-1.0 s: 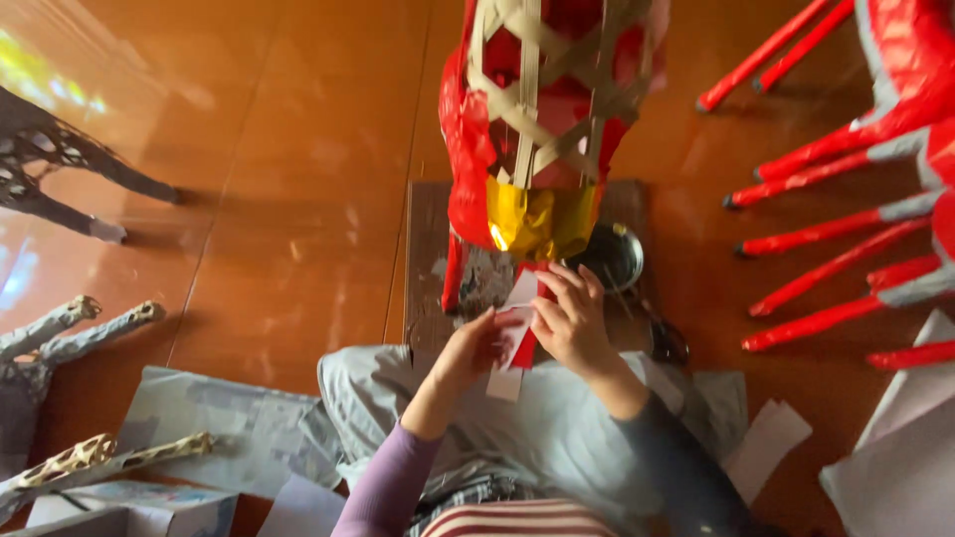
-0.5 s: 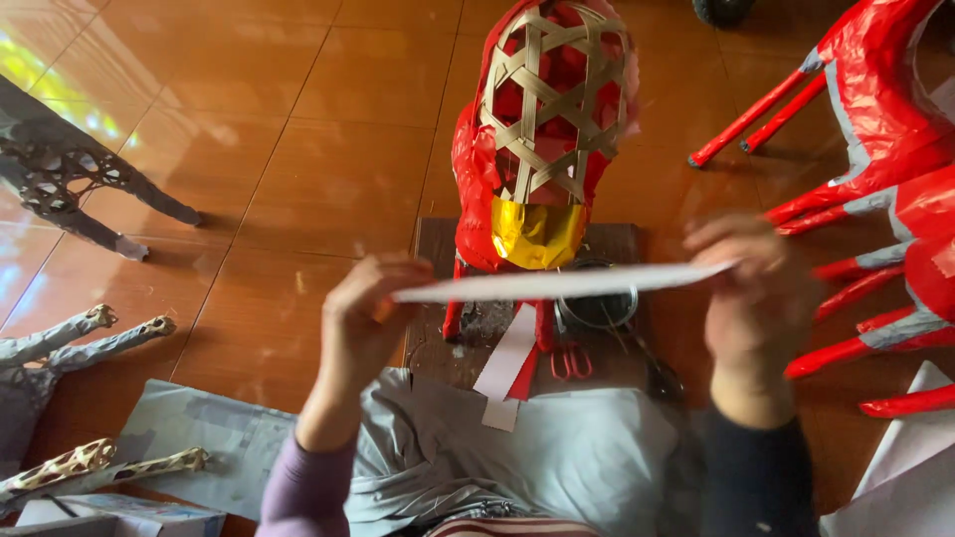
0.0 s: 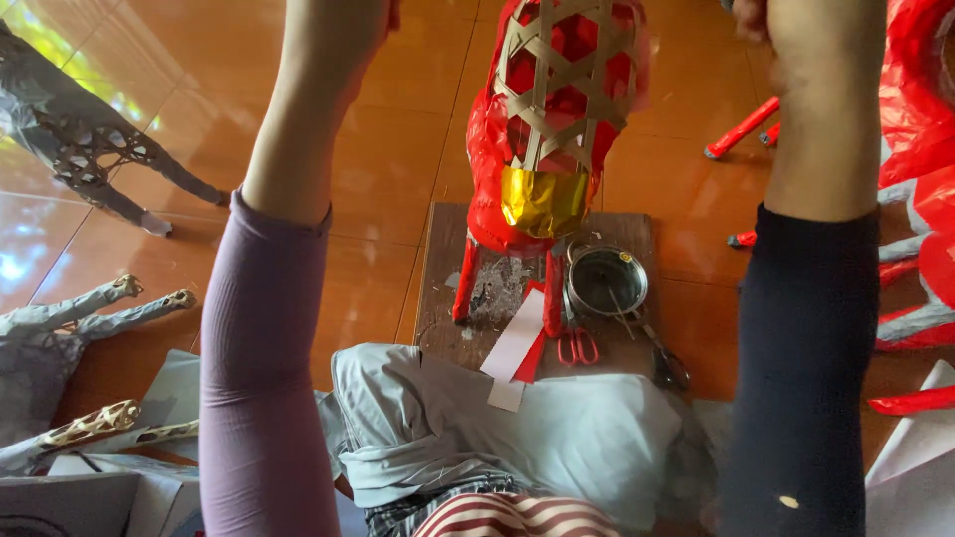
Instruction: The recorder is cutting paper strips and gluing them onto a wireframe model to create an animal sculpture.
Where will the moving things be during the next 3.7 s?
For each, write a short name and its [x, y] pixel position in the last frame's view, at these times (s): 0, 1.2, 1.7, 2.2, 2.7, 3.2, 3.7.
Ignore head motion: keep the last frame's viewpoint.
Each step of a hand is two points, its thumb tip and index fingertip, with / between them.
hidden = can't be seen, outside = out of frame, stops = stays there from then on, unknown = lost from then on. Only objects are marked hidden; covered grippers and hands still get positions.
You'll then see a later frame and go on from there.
red and gold woven animal sculpture: [542, 149] [512, 153] [537, 177] [526, 177] [508, 169] [505, 183] [543, 198]
left hand: [401, 10]/[413, 19] [462, 99]/[482, 64] [451, 228]/[441, 191] [474, 238]/[448, 204] [466, 226]/[458, 187] [472, 233]/[464, 196] [477, 229]/[473, 189]

